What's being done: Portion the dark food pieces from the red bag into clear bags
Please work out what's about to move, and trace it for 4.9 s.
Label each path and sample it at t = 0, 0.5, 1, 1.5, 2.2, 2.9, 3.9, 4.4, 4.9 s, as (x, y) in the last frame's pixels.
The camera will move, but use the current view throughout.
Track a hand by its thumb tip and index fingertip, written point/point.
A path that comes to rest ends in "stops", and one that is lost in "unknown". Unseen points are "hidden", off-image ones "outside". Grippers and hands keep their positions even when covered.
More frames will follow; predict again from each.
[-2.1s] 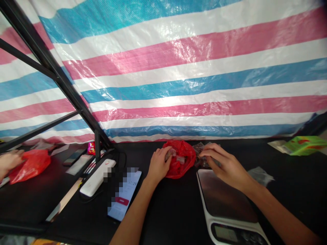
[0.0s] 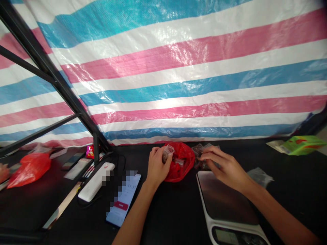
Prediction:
clear zip bag filled with dark pieces: (168, 154) (190, 168) (222, 195) stops
left hand: (170, 154)/(168, 148) (195, 178)/(193, 162) (187, 168)/(193, 166) (188, 169)/(192, 173) (182, 165)/(180, 171) (182, 165)/(181, 172) (184, 166)/(183, 173) (186, 169)/(185, 176) (186, 170)/(185, 177)
right hand: (207, 160)/(199, 160) (201, 168)/(195, 167) (207, 169)/(208, 175) (211, 159)/(208, 167) (212, 158)/(210, 166) (210, 160)/(208, 167) (204, 162)/(203, 170) stops

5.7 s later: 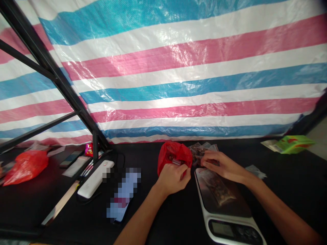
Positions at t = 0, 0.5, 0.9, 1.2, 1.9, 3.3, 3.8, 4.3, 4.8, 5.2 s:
clear zip bag filled with dark pieces: (219, 190) (199, 172) (191, 169) (192, 170) (194, 170) (196, 171) (206, 150) stops
empty clear zip bag: (255, 172) (255, 172) (255, 172) (255, 172) (255, 172) (255, 172) (255, 172) (255, 172) (239, 172) (199, 166)
left hand: (188, 171)/(186, 177) (194, 172)/(194, 163) (187, 163)/(191, 165) (189, 164)/(192, 163) (191, 168)/(194, 168) (192, 168)/(194, 171) (180, 162)/(187, 157) (183, 165)/(190, 163) (184, 165)/(189, 160) (201, 176)/(196, 165)
right hand: (201, 163)/(204, 170) (200, 161)/(201, 165) (196, 162)/(193, 155) (197, 162)/(192, 153) (194, 162)/(192, 160) (193, 165)/(189, 158) (212, 144)/(212, 142) (230, 155)/(227, 154) (235, 164)/(230, 162) (201, 159)/(200, 158)

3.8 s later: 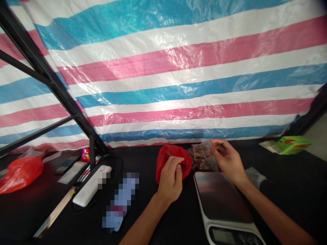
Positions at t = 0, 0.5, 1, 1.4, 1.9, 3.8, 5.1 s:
red plastic bag of dark food pieces: (173, 157) (173, 157) (173, 157) (173, 157) (173, 157) (175, 164) (173, 169)
empty clear zip bag: (255, 178) (255, 178) (238, 178) (196, 173) (180, 167) hidden (157, 152)
left hand: (179, 166)/(185, 161) (181, 169)/(189, 167) (182, 169)/(188, 164) (200, 180)/(195, 169) (187, 166)/(192, 167) unknown
right hand: (210, 147)/(210, 144) (229, 158)/(226, 156) (234, 167)/(230, 165) (200, 163)/(199, 161) (194, 169)/(190, 158) (191, 152)/(181, 146) (178, 169)/(176, 168)

